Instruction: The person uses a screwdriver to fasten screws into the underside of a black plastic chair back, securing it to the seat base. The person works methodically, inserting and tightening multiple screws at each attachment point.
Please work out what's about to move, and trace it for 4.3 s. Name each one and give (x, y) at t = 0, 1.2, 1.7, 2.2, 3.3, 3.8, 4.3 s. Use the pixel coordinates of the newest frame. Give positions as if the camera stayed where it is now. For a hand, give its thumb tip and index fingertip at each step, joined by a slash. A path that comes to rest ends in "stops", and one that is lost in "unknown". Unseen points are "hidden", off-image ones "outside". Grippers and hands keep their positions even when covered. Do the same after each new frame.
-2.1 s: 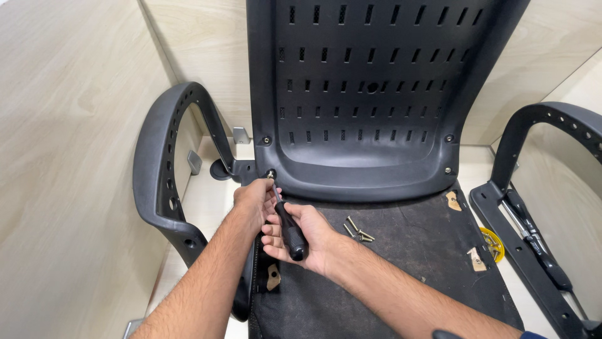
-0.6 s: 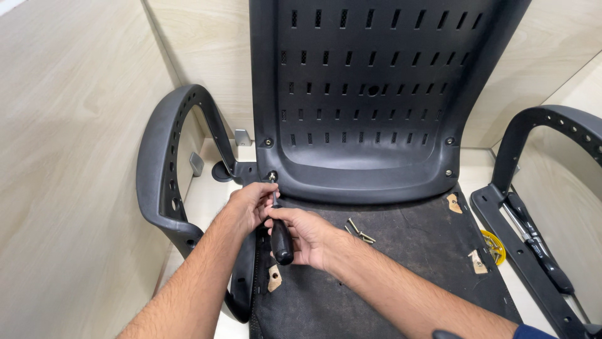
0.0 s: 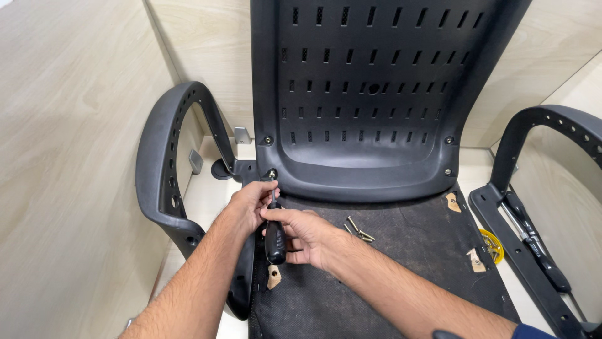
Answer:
black-handled screwdriver: (275, 229) (292, 228) (288, 226) stops
right hand: (264, 211)/(267, 225) (278, 207)/(273, 218) (282, 204)/(273, 219) (283, 205)/(270, 224) (283, 207)/(272, 224) (276, 213)/(271, 225) (286, 204)/(265, 223)

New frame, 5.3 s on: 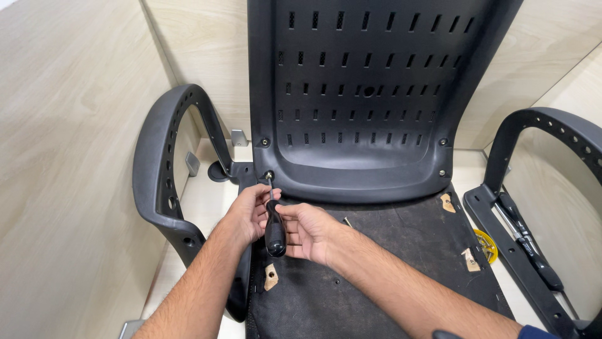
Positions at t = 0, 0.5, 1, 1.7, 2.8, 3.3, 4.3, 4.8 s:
black-handled screwdriver: (274, 224) (272, 221) (275, 222) (283, 223) (285, 225) (284, 225) (283, 225) (288, 222)

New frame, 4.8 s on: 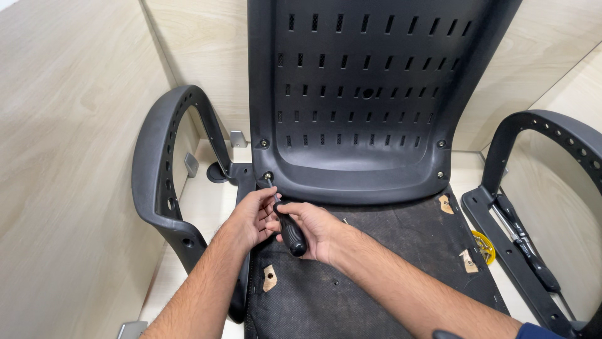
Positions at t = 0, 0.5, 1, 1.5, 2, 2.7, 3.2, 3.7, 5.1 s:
black-handled screwdriver: (287, 223) (292, 222) (282, 224) (286, 224) (279, 231) (275, 228) (272, 229) (270, 227) (280, 221)
right hand: (279, 207)/(273, 220) (292, 204)/(274, 220) (277, 208)/(272, 226) (283, 211)/(270, 222) (273, 215)/(268, 230) (280, 216)/(263, 227) (265, 221)/(264, 231) (269, 216)/(267, 228) (278, 207)/(270, 223)

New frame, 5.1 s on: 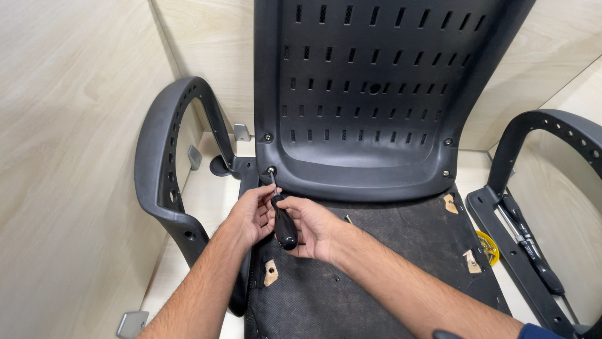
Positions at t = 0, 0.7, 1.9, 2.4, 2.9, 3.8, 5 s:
right hand: (281, 202)/(272, 218) (284, 196)/(272, 216) (289, 195)/(269, 209) (272, 197)/(269, 215) (279, 193)/(270, 209) (283, 196)/(271, 212) (280, 184)/(269, 206)

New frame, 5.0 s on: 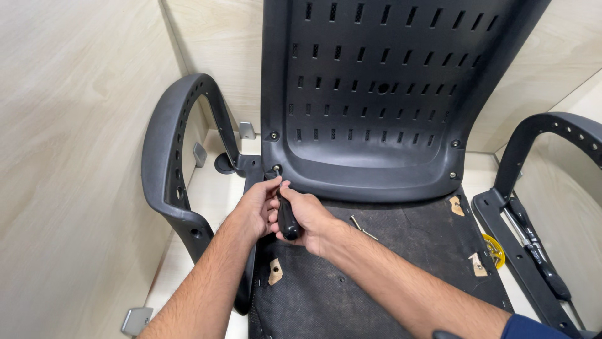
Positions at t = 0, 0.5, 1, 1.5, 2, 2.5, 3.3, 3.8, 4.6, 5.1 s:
black-handled screwdriver: (285, 211) (286, 211) (283, 209) (283, 207) (288, 208) (369, 220) (362, 257) (372, 259) stops
metal screw: hidden hidden hidden hidden hidden hidden hidden hidden (450, 159) (454, 145)
left hand: (279, 178)/(284, 186) (267, 175)/(270, 180) (271, 173)/(268, 168) (270, 172)/(273, 165) (272, 172)/(272, 167) (300, 216)/(297, 206) (374, 239)/(373, 233) (368, 244)/(367, 236) (399, 215)/(383, 181) (394, 240)/(384, 182)
right hand: (284, 185)/(273, 207) (281, 188)/(275, 208) (280, 185)/(273, 205) (282, 182)/(270, 198) (288, 182)/(275, 199) (368, 234)/(371, 239) (377, 269)/(375, 253) (398, 245)/(396, 237) (449, 167)/(453, 164) (452, 150)/(458, 151)

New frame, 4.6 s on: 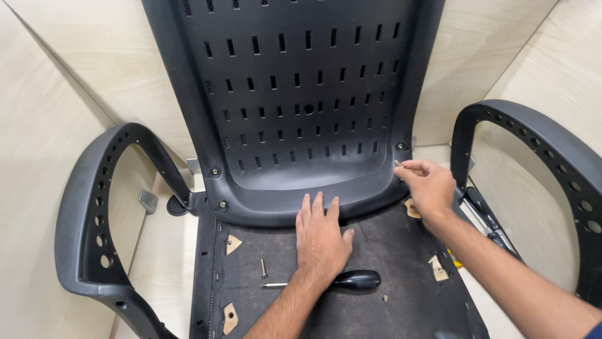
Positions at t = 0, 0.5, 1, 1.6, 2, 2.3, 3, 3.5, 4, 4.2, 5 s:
metal screw: (397, 164) (403, 147) stops
left hand: (351, 233)/(332, 199) (352, 258)/(334, 200) stops
right hand: (396, 173)/(402, 168) (402, 152)/(409, 152) (400, 150)/(405, 153) (399, 152)/(406, 152) (400, 149)/(406, 157) (399, 151)/(407, 150) stops

